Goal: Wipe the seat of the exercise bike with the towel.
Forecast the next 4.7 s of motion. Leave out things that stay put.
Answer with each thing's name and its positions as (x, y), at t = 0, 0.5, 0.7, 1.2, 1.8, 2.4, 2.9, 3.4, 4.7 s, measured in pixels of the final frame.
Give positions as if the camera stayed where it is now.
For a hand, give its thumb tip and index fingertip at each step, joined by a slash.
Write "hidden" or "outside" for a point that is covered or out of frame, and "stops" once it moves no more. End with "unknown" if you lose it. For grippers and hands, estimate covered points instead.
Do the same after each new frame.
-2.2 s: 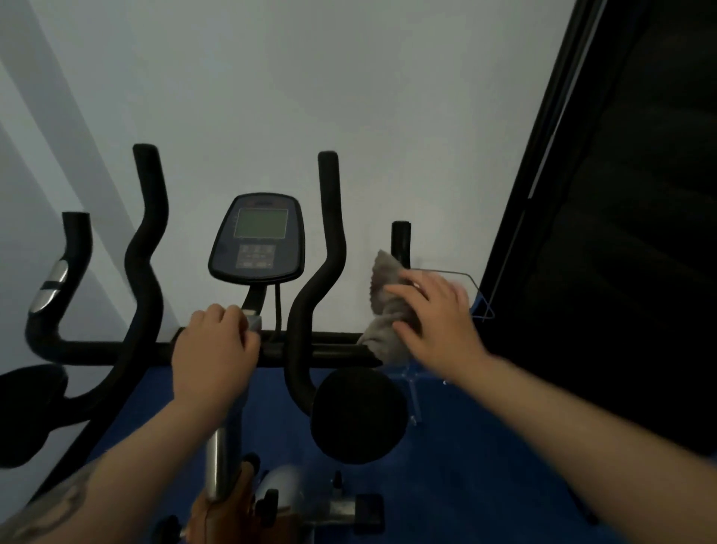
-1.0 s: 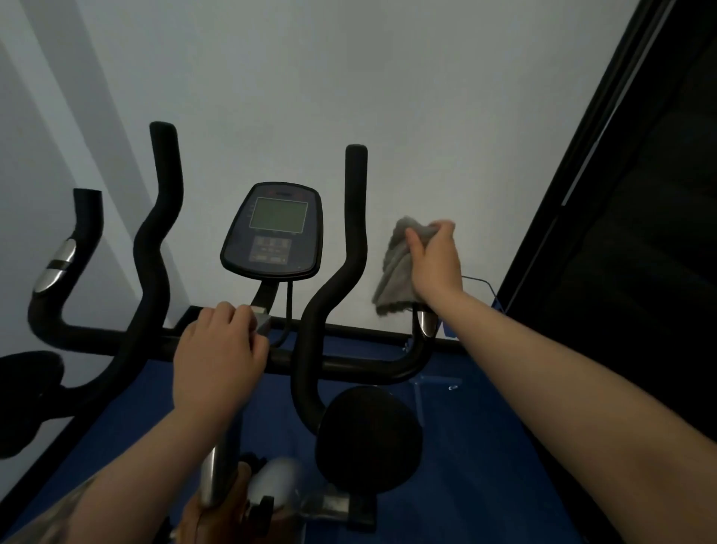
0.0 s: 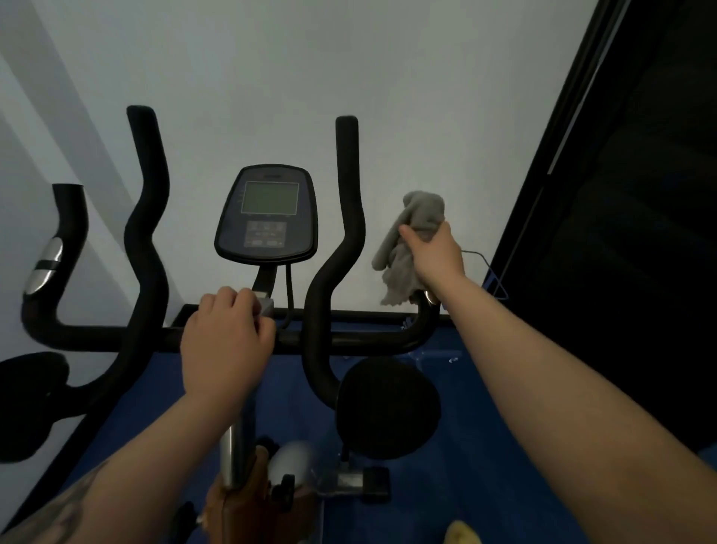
grey towel: (408, 247) (415, 255) (421, 286) (412, 295) (413, 304) (403, 309) (300, 293) (319, 292) (313, 364)
left hand: (257, 318)/(248, 319) (257, 317)/(249, 316) (258, 317)/(249, 314) (256, 318)/(248, 315) (257, 319)/(248, 321) (230, 318)/(237, 312) (203, 320)/(219, 312) (195, 325)/(214, 315) (204, 321)/(224, 319)
right hand: (402, 222)/(424, 223) (410, 266)/(423, 262) (412, 308)/(420, 306) (378, 316)/(389, 321) (355, 339)/(376, 349) (347, 344)/(366, 340) (291, 247)/(272, 285) (281, 348)/(266, 338) (270, 341)/(271, 331)

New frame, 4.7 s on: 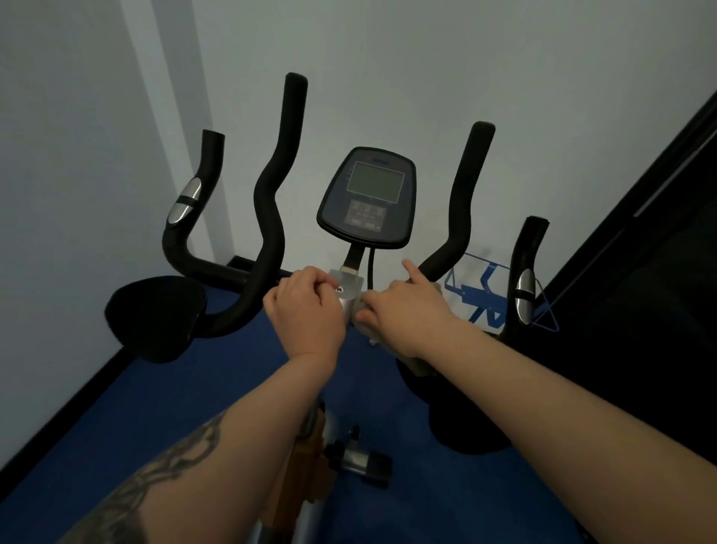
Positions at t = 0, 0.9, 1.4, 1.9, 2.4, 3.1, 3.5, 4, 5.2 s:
grey towel: (398, 348) (408, 294) (426, 262) (445, 219) (430, 246) (386, 210) (362, 208) (380, 190) (366, 212)
left hand: (316, 285)/(335, 288) (318, 288)/(338, 290) (350, 278)/(365, 283) (358, 279)/(364, 287) (352, 283)/(358, 293) (330, 265)/(344, 264) (331, 265)/(348, 262) (332, 264)/(346, 265) (334, 266)/(348, 272)
right hand: (365, 317)/(362, 308) (358, 333)/(369, 299) (413, 254)/(412, 259) (447, 211)/(439, 213) (444, 212)/(482, 195) (386, 170)/(391, 174) (334, 202)/(332, 171) (360, 173)/(380, 149) (337, 204)/(345, 172)

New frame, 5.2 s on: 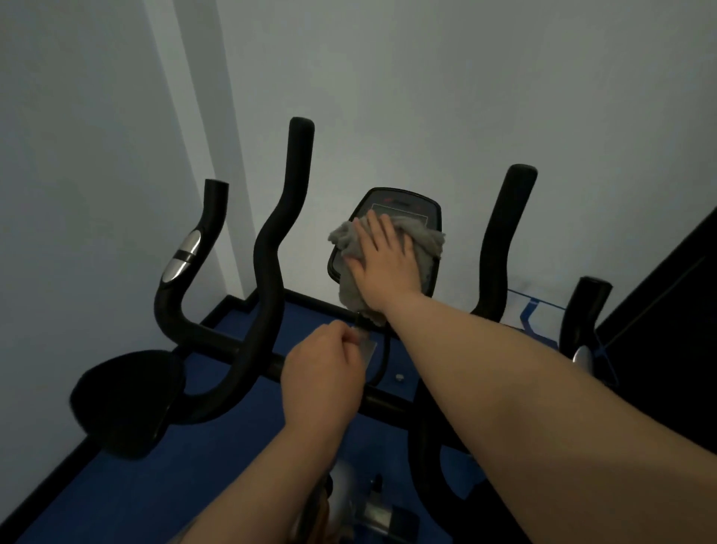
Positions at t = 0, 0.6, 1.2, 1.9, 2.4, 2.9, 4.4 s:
grey towel: (383, 260) (384, 262) (382, 254) (391, 239) (452, 228) (501, 188) (491, 313)
left hand: (338, 336)/(356, 342) (340, 333)/(355, 342) (342, 333)/(358, 339) (347, 334)/(359, 345) (345, 335)/(356, 339) (353, 335)/(356, 344) (351, 336)/(353, 344)
right hand: (349, 253)/(360, 217) (356, 254)/(369, 218) (351, 252)/(362, 216) (366, 220)/(393, 195) (480, 182)/(457, 198) (491, 195)/(540, 154) (436, 346)/(428, 321)

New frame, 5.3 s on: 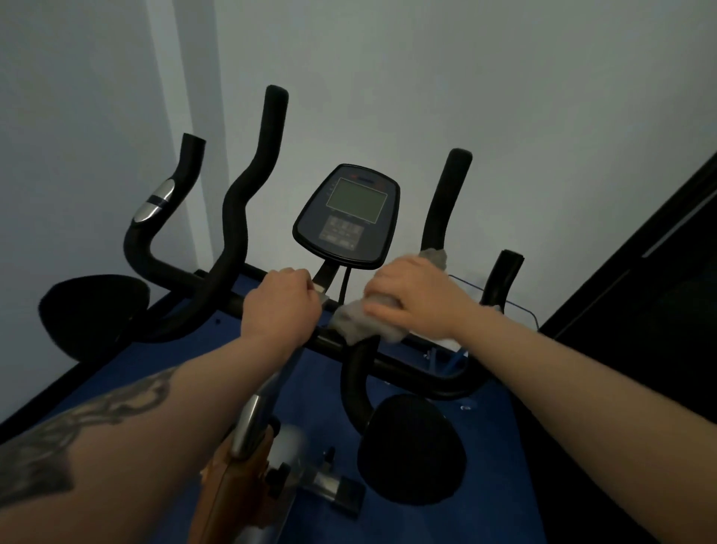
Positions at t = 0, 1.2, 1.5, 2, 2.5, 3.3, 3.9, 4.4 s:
grey towel: (379, 311) (384, 369) (382, 369) (381, 367) (385, 374) (386, 373) (398, 370) (394, 374)
left hand: (303, 281)/(305, 288) (305, 295)/(307, 297) (307, 299)/(308, 298) (302, 305)/(305, 308) (313, 327)/(316, 317) (309, 331)/(316, 324) stops
right hand: (363, 300)/(374, 301) (386, 363)/(391, 369) (378, 371)/(387, 358) (375, 372)/(383, 359) (381, 355)/(389, 362) (376, 356)/(391, 369) (397, 381)/(420, 382) (378, 366)/(395, 377)

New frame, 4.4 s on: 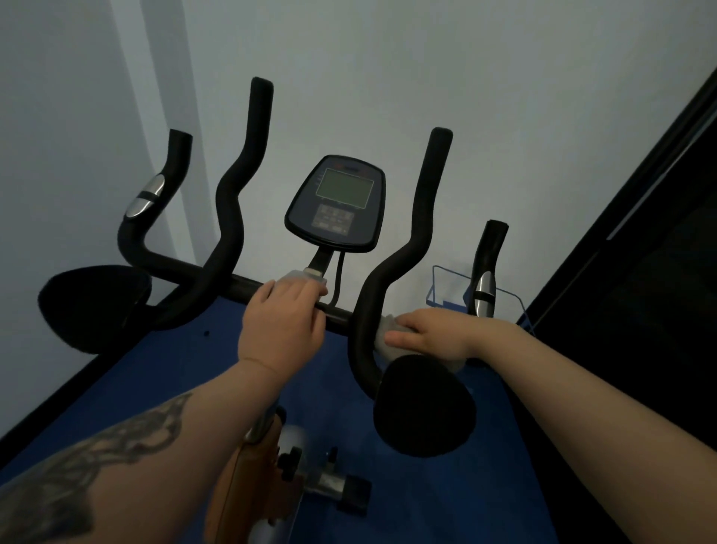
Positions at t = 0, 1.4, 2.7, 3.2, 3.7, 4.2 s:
grey towel: (398, 342) (393, 343) (394, 344) (395, 340) (460, 313) (465, 298)
right hand: (382, 336)/(399, 346) (373, 320)/(384, 343) (378, 320)/(393, 339) (385, 333)/(411, 345) (460, 311)/(469, 293) (463, 293)/(475, 299)

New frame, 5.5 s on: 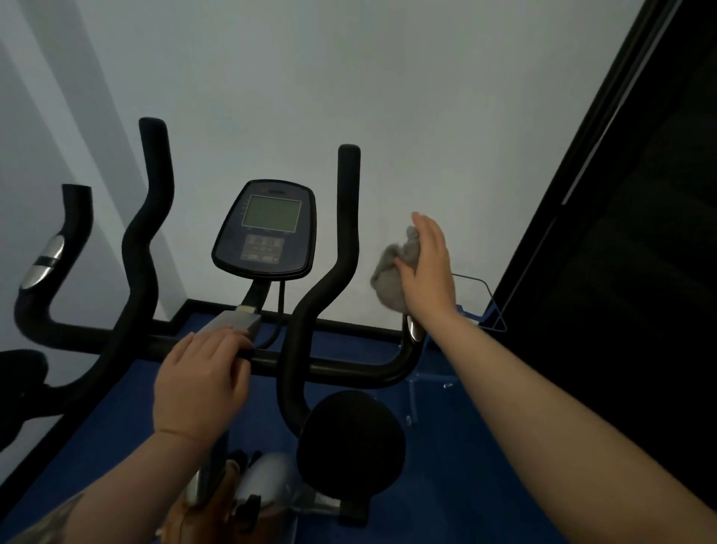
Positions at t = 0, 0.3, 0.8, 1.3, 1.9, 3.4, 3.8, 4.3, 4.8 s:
grey towel: (394, 273) (400, 269) (416, 238) (402, 290) (334, 360) (291, 346) (256, 358) (254, 357) (271, 352)
left hand: (238, 357)/(245, 348) (240, 357)/(246, 345) (242, 354)/(246, 347) (239, 356)/(246, 349) (236, 356)/(244, 351) (189, 346)/(207, 335) (189, 346)/(207, 337) (185, 347)/(206, 336) (183, 349)/(208, 336)
right hand: (399, 256)/(409, 217) (398, 253)/(419, 243) (435, 217)/(413, 240) (404, 265)/(432, 262) (314, 363)/(323, 360) (259, 365)/(256, 336) (238, 347)/(235, 334) (249, 376)/(248, 323) (262, 387)/(253, 322)

